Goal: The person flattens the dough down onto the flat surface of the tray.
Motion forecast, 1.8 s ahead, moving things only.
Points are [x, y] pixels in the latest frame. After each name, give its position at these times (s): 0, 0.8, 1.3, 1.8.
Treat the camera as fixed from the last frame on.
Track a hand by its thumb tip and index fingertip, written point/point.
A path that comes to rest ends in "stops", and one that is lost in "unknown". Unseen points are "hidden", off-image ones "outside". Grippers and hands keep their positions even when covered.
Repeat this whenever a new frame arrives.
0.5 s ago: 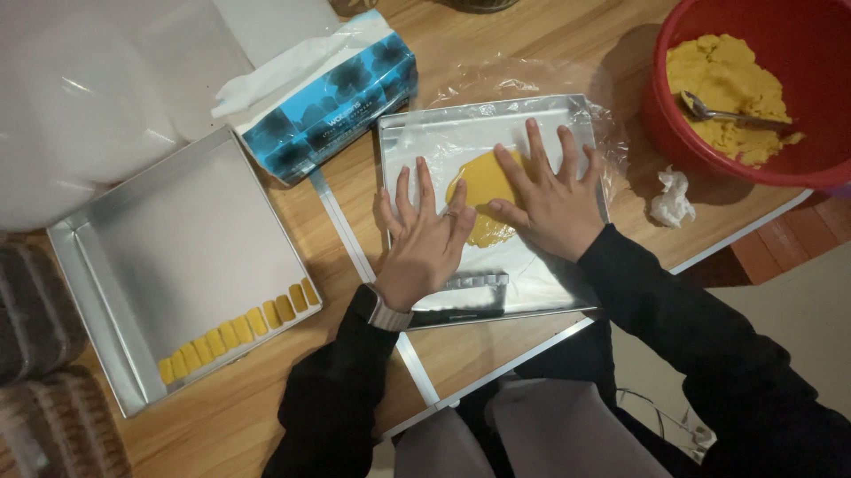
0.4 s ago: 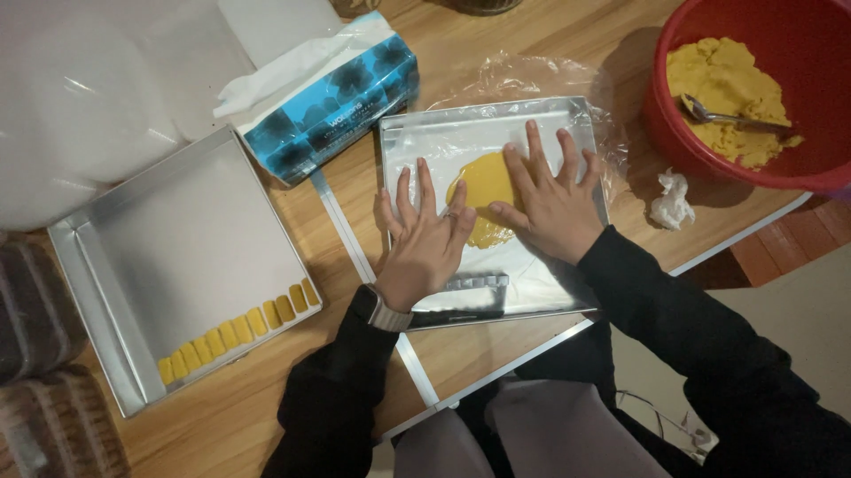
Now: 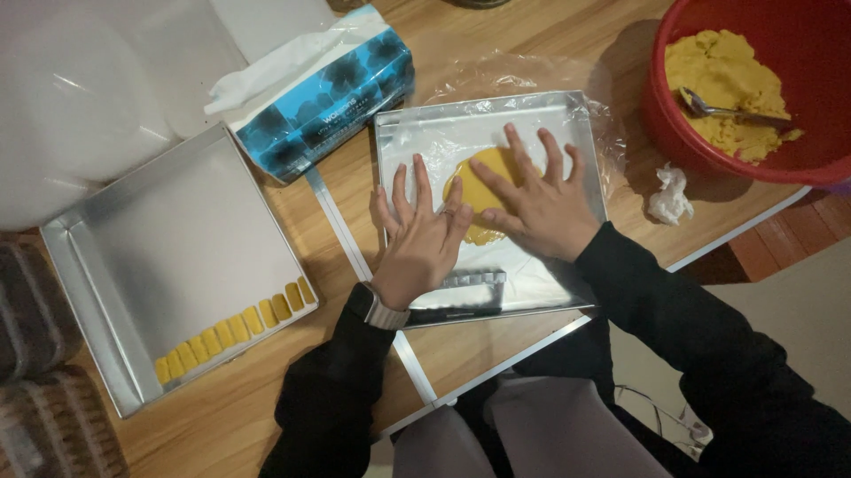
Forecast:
right hand: [479, 214]/[471, 164] [494, 254]/[490, 190] [513, 232]/[538, 172] [505, 257]/[495, 205]

